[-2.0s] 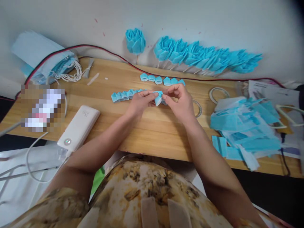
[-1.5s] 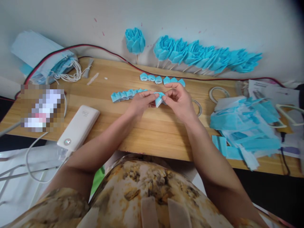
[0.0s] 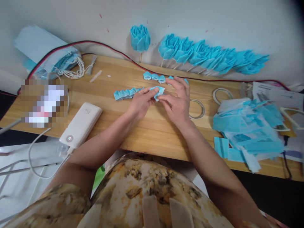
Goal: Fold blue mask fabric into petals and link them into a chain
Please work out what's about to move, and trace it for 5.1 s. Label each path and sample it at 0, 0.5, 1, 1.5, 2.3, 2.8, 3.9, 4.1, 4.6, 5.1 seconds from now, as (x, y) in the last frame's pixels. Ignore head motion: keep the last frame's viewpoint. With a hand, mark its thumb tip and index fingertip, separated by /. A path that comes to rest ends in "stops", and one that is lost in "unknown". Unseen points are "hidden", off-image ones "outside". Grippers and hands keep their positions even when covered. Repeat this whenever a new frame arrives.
folded blue fabric petal: (159, 92) (159, 93) (161, 92) (162, 93) (161, 96) (168, 91) (169, 97) (168, 97) (164, 120) (164, 120)
left hand: (161, 86)/(158, 91) (158, 86)/(157, 89) (163, 87)/(160, 91) (165, 88)/(162, 93) (165, 91)/(161, 95) (169, 91)/(165, 90) (167, 99)/(165, 102) (166, 100)/(162, 104) (160, 92)/(155, 100) (157, 92)/(158, 95)
right hand: (159, 98)/(157, 98) (161, 97)/(159, 93) (162, 96)/(161, 97) (164, 95)/(165, 98) (163, 95)/(164, 96) (171, 89)/(174, 95) (172, 89)/(172, 95) (173, 87)/(172, 97) (163, 101)/(168, 109) (216, 110)/(211, 107)

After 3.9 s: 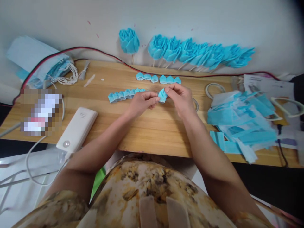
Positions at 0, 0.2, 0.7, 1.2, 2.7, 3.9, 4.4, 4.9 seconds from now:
folded blue fabric petal: (162, 96) (161, 96) (161, 120) stops
white-handled scissors: (279, 109) (279, 109) (279, 109) (279, 109) (272, 105) (233, 137) (204, 145) (190, 138)
thin white tape roll: (193, 105) (193, 105) (193, 105) (193, 105) (193, 105) (182, 111) (200, 103) (201, 104)
left hand: (160, 98)/(159, 100) (159, 99)/(156, 103) (152, 91)/(148, 99) (150, 92)/(152, 94) (166, 107)/(165, 109) (168, 112)/(171, 115) (185, 110)/(177, 109) (188, 110)/(176, 112)
right hand: (164, 88)/(164, 93) (164, 86)/(164, 95) (156, 99)/(162, 107) (208, 104)/(204, 102) (276, 104)/(281, 98) (252, 146)/(217, 129) (218, 161)/(192, 139) (204, 153)/(179, 135)

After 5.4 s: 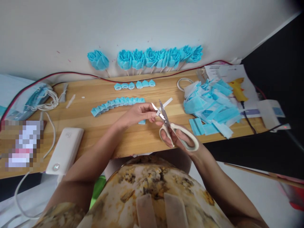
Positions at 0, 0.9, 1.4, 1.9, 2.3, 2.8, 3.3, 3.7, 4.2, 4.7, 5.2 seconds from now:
white-handled scissors: (168, 124) (164, 126) (168, 132) (168, 129) (166, 125) (167, 124) (167, 124) (167, 125) (154, 138) (169, 132) (166, 128)
left hand: (161, 116)/(155, 115) (160, 114)/(153, 117) (157, 107)/(151, 114) (161, 113)/(155, 120) (162, 114)/(155, 120) (156, 107)/(153, 117) (154, 102)/(154, 115) (161, 113)/(155, 119) (158, 108)/(154, 114) (157, 105)/(153, 116) (158, 111)/(152, 121)
right hand: (176, 130)/(158, 127) (163, 136)/(154, 128) (171, 146)/(159, 134) (175, 136)/(157, 130) (172, 132)/(156, 128) (173, 131)/(156, 126) (174, 127)/(155, 130) (171, 129)/(154, 129) (150, 150)/(147, 137) (175, 140)/(158, 135) (172, 135)/(155, 130)

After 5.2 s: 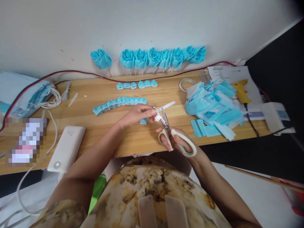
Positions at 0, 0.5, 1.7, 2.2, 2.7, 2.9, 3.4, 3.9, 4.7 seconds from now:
white-handled scissors: (168, 129) (170, 127) (162, 139) (172, 132) (170, 127) (169, 126) (170, 128) (167, 123) (178, 129)
thin white tape roll: (166, 106) (166, 105) (163, 104) (163, 103) (166, 103) (166, 102) (162, 99) (164, 100) (161, 100)
left hand: (161, 112)/(153, 121) (160, 112)/(154, 121) (159, 108)/(155, 114) (159, 106)/(154, 115) (161, 109)/(155, 117) (161, 109)/(155, 116) (159, 105)/(155, 113) (160, 108)/(155, 115) (160, 106)/(159, 109)
right hand: (174, 136)/(156, 131) (174, 132)/(160, 134) (165, 149)/(152, 142) (175, 138)/(161, 135) (173, 133)/(159, 128) (173, 131)/(158, 129) (174, 135)/(159, 131) (172, 128)/(158, 129) (183, 137)/(166, 130)

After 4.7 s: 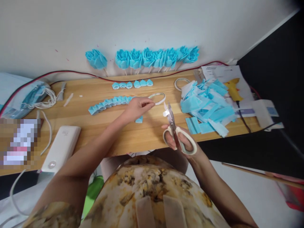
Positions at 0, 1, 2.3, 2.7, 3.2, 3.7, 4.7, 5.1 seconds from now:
white-handled scissors: (173, 126) (175, 127) (168, 125) (167, 125) (165, 129) (164, 128) (166, 115) (165, 114)
left hand: (155, 104)/(154, 107) (158, 106)/(157, 110) (153, 116)/(152, 116) (152, 116)/(150, 116) (150, 115)/(150, 114) (150, 114)/(149, 114) (147, 113)/(146, 114) (147, 114)/(148, 115)
right hand: (177, 133)/(161, 128) (168, 133)/(169, 121) (169, 131)/(167, 118) (168, 131)/(166, 119) (158, 137)/(160, 124) (160, 134)/(159, 124) (175, 113)/(174, 116) (155, 115)/(150, 115)

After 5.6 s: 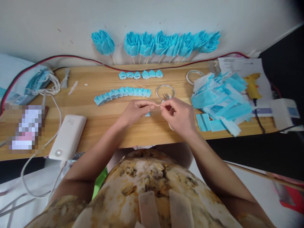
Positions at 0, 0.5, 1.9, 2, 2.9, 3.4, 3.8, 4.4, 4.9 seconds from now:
white-handled scissors: (169, 99) (169, 99) (169, 99) (169, 99) (169, 99) (169, 99) (169, 99) (169, 99) (175, 109)
thin white tape roll: (165, 92) (165, 92) (165, 93) (166, 92) (174, 93) (174, 93) (172, 92) (169, 91) (168, 91)
left hand: (157, 106)/(157, 108) (140, 111)/(145, 114) (156, 100)/(161, 103) (156, 100)/(161, 103) (159, 95)/(162, 97) (161, 94)/(160, 98) (157, 97)/(158, 100) (155, 96)/(156, 99) (151, 95)/(154, 98)
right hand: (162, 107)/(160, 110) (161, 109)/(158, 111) (183, 100)/(175, 96) (182, 100)/(175, 96) (180, 99)/(174, 94) (182, 99)/(178, 93) (174, 86)/(175, 72) (172, 82)/(174, 70) (163, 101)/(163, 85)

